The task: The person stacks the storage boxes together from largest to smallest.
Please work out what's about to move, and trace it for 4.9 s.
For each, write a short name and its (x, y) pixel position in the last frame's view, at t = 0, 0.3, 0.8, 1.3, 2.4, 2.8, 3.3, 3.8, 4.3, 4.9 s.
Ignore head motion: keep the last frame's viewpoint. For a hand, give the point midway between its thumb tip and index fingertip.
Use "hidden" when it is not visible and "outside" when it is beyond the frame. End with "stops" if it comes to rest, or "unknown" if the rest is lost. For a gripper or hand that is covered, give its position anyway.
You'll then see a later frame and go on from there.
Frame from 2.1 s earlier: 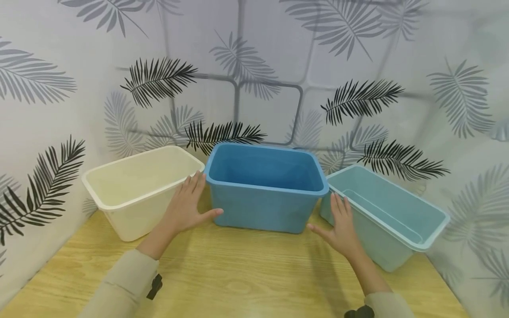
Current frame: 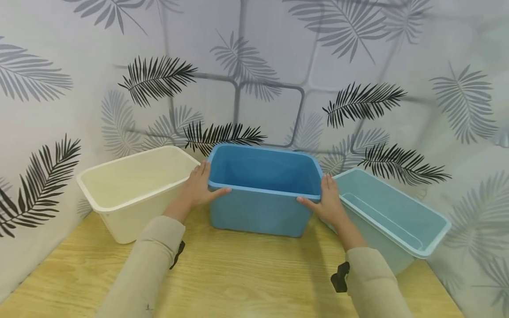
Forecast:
large blue storage box: (265, 190) (264, 190) (264, 191) (265, 192) (265, 195) (265, 197) (265, 198) (265, 199) stops

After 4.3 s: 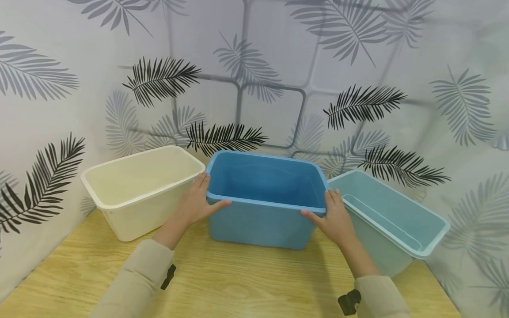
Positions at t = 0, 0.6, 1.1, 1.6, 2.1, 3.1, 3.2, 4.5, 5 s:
large blue storage box: (265, 201) (265, 202) (265, 203) (265, 205) (265, 206) (264, 210) (264, 210) (264, 213) (264, 216)

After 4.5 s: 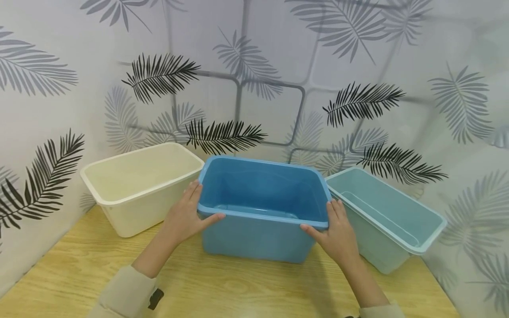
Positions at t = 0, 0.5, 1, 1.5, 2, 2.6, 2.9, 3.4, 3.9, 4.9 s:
large blue storage box: (263, 210) (263, 213) (263, 215) (261, 216) (261, 218) (261, 220) stops
left hand: (217, 196) (216, 198) (215, 201) (214, 203) (213, 204) (212, 207) (211, 208) (210, 211) (209, 213) (225, 215)

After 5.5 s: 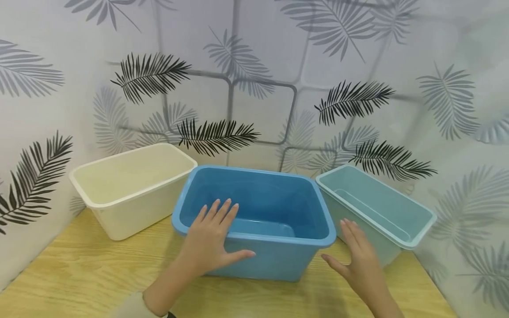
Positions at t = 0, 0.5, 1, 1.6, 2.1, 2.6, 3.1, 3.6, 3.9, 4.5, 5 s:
left hand: (249, 223) (273, 231) (306, 236) (348, 253) (371, 254) (358, 240) (351, 235) (353, 235) (352, 234) (350, 231) (351, 228)
right hand: (327, 231) (341, 234) (348, 237) (361, 237) (372, 239) (364, 232) (360, 228) (364, 229) (368, 232) (378, 235) (380, 237)

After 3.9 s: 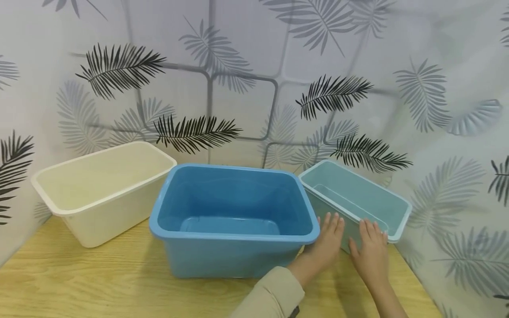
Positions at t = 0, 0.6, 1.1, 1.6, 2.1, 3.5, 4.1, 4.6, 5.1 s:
light teal storage box: (353, 209) (352, 213) (352, 214) (352, 214) (353, 216) (358, 220) (359, 223) stops
right hand: (349, 225) (358, 228) (360, 229) (361, 230) (364, 231) (377, 235) (381, 237) (390, 238) (385, 239)

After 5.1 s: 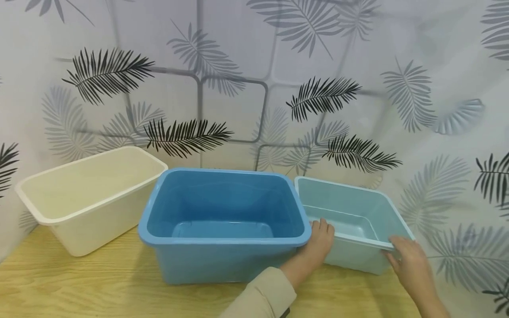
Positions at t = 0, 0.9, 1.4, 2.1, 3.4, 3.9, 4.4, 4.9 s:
light teal storage box: (352, 225) (359, 231) (368, 232) (381, 221) (394, 199) (393, 185) (374, 180) (349, 178)
left hand: (323, 224) (323, 237) (329, 235) (339, 224) (349, 199) (343, 189) (328, 184) (305, 184)
right hand: (376, 238) (387, 248) (400, 245) (419, 238) unknown

